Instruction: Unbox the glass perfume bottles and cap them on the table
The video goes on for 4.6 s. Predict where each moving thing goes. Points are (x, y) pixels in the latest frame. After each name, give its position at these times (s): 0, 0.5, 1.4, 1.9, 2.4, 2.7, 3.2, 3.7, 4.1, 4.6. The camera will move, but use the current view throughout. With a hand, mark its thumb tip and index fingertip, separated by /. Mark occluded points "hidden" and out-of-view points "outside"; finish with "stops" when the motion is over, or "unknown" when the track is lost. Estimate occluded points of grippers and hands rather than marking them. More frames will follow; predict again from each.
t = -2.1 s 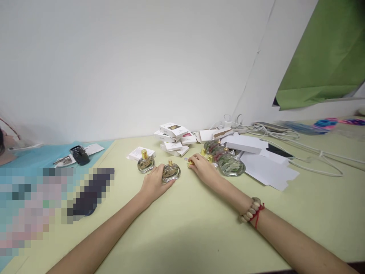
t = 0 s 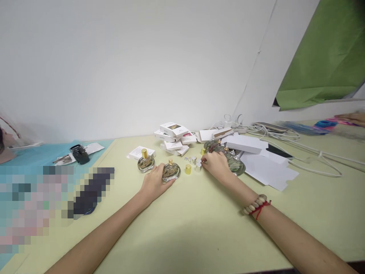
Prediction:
round glass perfume bottle with brown-gold label: (171, 171) (171, 172) (171, 171) (171, 171) (171, 171) (171, 171) (172, 171) (173, 172) (181, 180) (181, 183)
gold bottle cap: (188, 169) (188, 169) (188, 169) (188, 169) (188, 169) (188, 169) (188, 169) (189, 166) (188, 159) (180, 169)
left hand: (172, 179)/(166, 172) (173, 179)/(167, 172) (172, 179)/(167, 172) (172, 179)/(167, 172) (173, 179)/(167, 172) (173, 179)/(167, 172) (171, 173)/(167, 175) (173, 175)/(173, 163) (178, 183)/(180, 169) (179, 185)/(178, 177)
right hand: (205, 162)/(203, 163) (205, 159)/(202, 159) (192, 159)/(187, 157) (192, 163)/(185, 164) (191, 166)/(182, 164) (192, 165)/(187, 158) (187, 164)/(185, 161) (186, 160)/(182, 157) (191, 154)/(186, 148) (179, 168)/(174, 164)

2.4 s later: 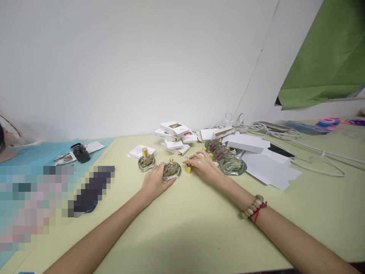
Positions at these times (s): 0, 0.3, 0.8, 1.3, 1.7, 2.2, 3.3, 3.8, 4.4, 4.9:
round glass perfume bottle with brown-gold label: (172, 170) (172, 170) (172, 170) (174, 171) (182, 179) (182, 182) (160, 167) (156, 166) (148, 167) (148, 167)
gold bottle cap: (188, 168) (188, 168) (188, 168) (190, 165) (189, 158) (181, 168) (161, 158) (155, 157) (148, 156) (148, 156)
left hand: (174, 178)/(168, 171) (174, 178)/(168, 171) (172, 172)/(168, 174) (174, 174)/(174, 162) (178, 182)/(181, 168) (180, 184)/(178, 176) (162, 169)/(153, 156) (161, 169)/(168, 158) (166, 173)/(169, 173) (170, 176)/(175, 176)
right hand: (192, 165)/(183, 163) (193, 164)/(188, 157) (188, 163)/(186, 160) (187, 159)/(183, 156) (193, 152)/(187, 147) (180, 167)/(175, 163) (186, 168)/(180, 163) (229, 140)/(224, 138) (226, 143)/(228, 153) (226, 143)/(230, 154)

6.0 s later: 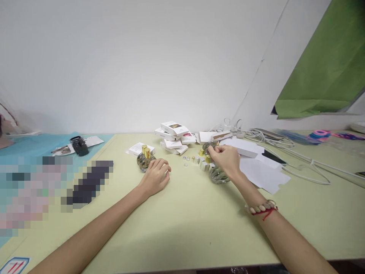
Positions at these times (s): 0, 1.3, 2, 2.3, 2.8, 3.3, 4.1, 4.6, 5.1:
round glass perfume bottle with green label: (220, 174) (171, 171) (169, 170) (170, 171) (170, 171) (170, 171) (172, 176) stops
left hand: (167, 172)/(171, 173) (173, 175)/(170, 169) (168, 174)/(169, 165) (166, 175)/(169, 164) (165, 174)/(170, 164) (167, 173)/(170, 163) (174, 178)/(172, 169) stops
right hand: (212, 148)/(221, 158) (178, 177)/(174, 165) (192, 165)/(187, 162) (194, 165)/(186, 159) (193, 166)/(185, 158) (196, 163)/(192, 159) (199, 159)/(193, 159) (199, 159)/(197, 163) (194, 160)/(189, 155)

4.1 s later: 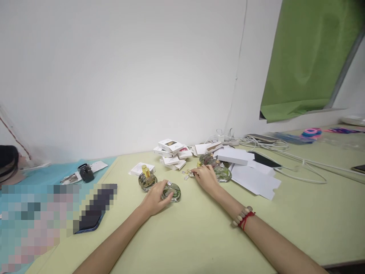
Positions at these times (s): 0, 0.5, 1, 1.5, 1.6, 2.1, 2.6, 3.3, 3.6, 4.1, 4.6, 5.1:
small silver spray nozzle: hidden hidden hidden hidden hidden hidden hidden hidden (185, 178) (185, 178) (186, 177) (171, 182)
small gold spray nozzle: hidden hidden hidden hidden hidden hidden (187, 174) (173, 175) (189, 173) (192, 175) hidden hidden
left hand: (172, 194)/(170, 186) (172, 193)/(171, 187) (172, 193)/(171, 188) (172, 193)/(171, 187) (172, 193)/(171, 188) (172, 193)/(171, 187) (172, 193)/(171, 187) (176, 202)/(175, 185) (176, 202)/(175, 186) (176, 201)/(174, 189) (177, 205)/(172, 191) (177, 205)/(171, 194)
right hand: (195, 172)/(191, 173) (196, 172)/(196, 176) (192, 174)/(186, 169) (196, 173)/(187, 169) (193, 174)/(185, 171) (190, 175)/(188, 175) (190, 174)/(187, 175) (177, 176)/(171, 173) (190, 173)/(189, 170) (192, 177)/(191, 172) (189, 180)/(187, 179) (174, 182)/(171, 179)

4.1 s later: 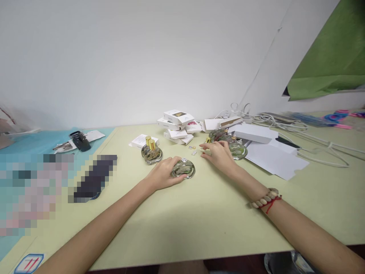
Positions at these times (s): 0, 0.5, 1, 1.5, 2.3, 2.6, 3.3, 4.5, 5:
small silver spray nozzle: (194, 153) (195, 153) (184, 157) stops
right hand: (202, 153)/(200, 147) (198, 155)/(195, 155) (187, 157)/(182, 153) (185, 160)/(182, 156) (187, 161)/(182, 154) (185, 160)/(180, 154) (188, 159)/(181, 154) (197, 146)/(195, 141) (211, 155)/(212, 153)

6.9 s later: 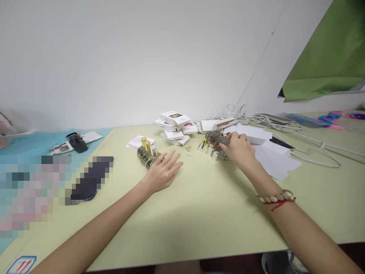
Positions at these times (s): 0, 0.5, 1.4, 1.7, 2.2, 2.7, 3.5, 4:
round glass perfume bottle with green label: (226, 152) (223, 159) (182, 166) (180, 168) (179, 170) stops
small silver spray nozzle: (189, 155) (189, 155) hidden hidden (187, 156) (179, 158) stops
left hand: (173, 172)/(183, 166) (173, 172)/(180, 171) (178, 171)/(177, 160) (178, 173)/(179, 159) (178, 174)/(179, 162) stops
right hand: (221, 143)/(229, 139) (216, 148)/(225, 153) (183, 160)/(177, 155) (187, 153)/(180, 156) (188, 158)/(185, 156) (181, 159)/(177, 156) (179, 162)/(180, 157) (178, 163)/(181, 159)

